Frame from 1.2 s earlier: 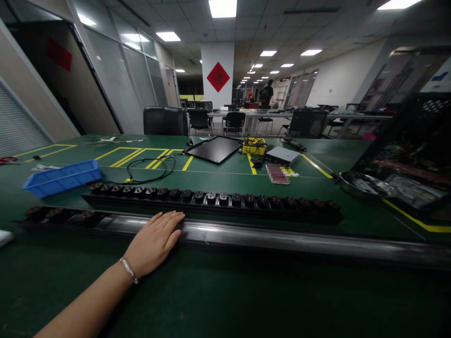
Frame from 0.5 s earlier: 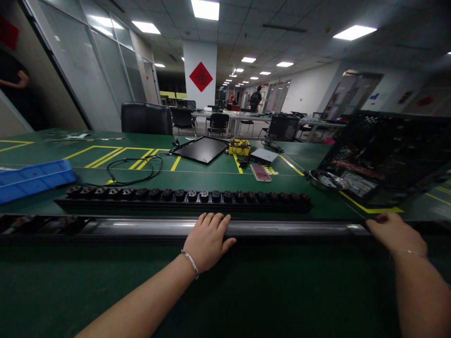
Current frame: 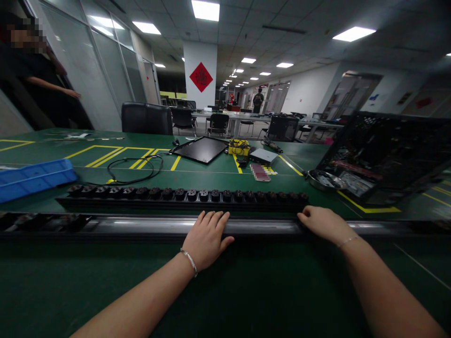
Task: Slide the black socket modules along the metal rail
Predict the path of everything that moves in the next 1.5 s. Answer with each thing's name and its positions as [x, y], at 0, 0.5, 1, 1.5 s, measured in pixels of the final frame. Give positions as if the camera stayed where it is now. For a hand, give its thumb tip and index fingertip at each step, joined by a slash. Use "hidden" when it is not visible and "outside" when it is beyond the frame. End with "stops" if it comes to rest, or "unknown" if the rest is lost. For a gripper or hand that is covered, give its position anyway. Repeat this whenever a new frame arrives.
black socket module: [304, 222] [247, 225] hidden hidden
left hand: [233, 237]/[230, 214] [233, 241]/[232, 211] [231, 240]/[234, 220] [211, 241]/[210, 221]
right hand: [299, 215]/[304, 220] [252, 216]/[250, 218] [237, 243]/[223, 231] [238, 243]/[228, 232]

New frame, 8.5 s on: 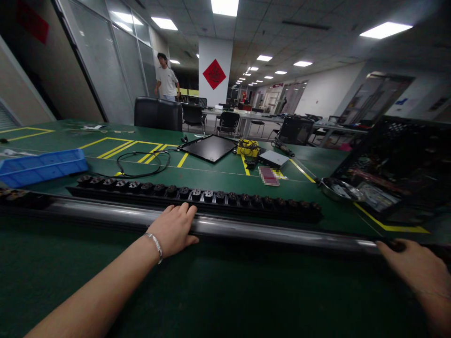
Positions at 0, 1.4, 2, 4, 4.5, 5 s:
black socket module: [395, 246] [219, 233] hidden hidden hidden hidden
left hand: [195, 236]/[197, 215] [194, 249]/[197, 222] [210, 232]/[221, 224] unknown
right hand: [378, 238]/[390, 244] [226, 246]/[225, 223] [237, 248]/[242, 226] stops

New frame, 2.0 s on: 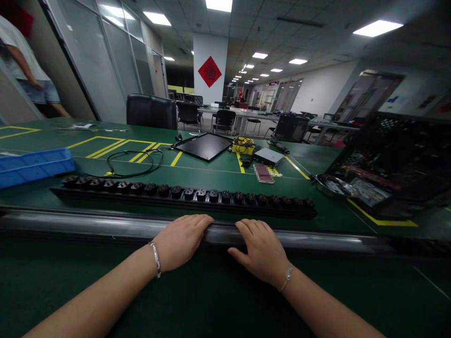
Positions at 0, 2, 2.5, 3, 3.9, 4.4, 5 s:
black socket module: hidden hidden hidden hidden [390, 244] [386, 243] [328, 240]
right hand: [231, 248]/[236, 225] [231, 247]/[236, 226] [231, 248]/[236, 225] [230, 248]/[235, 226] [385, 228]/[415, 236] [386, 235]/[395, 236] [321, 230]/[322, 232]

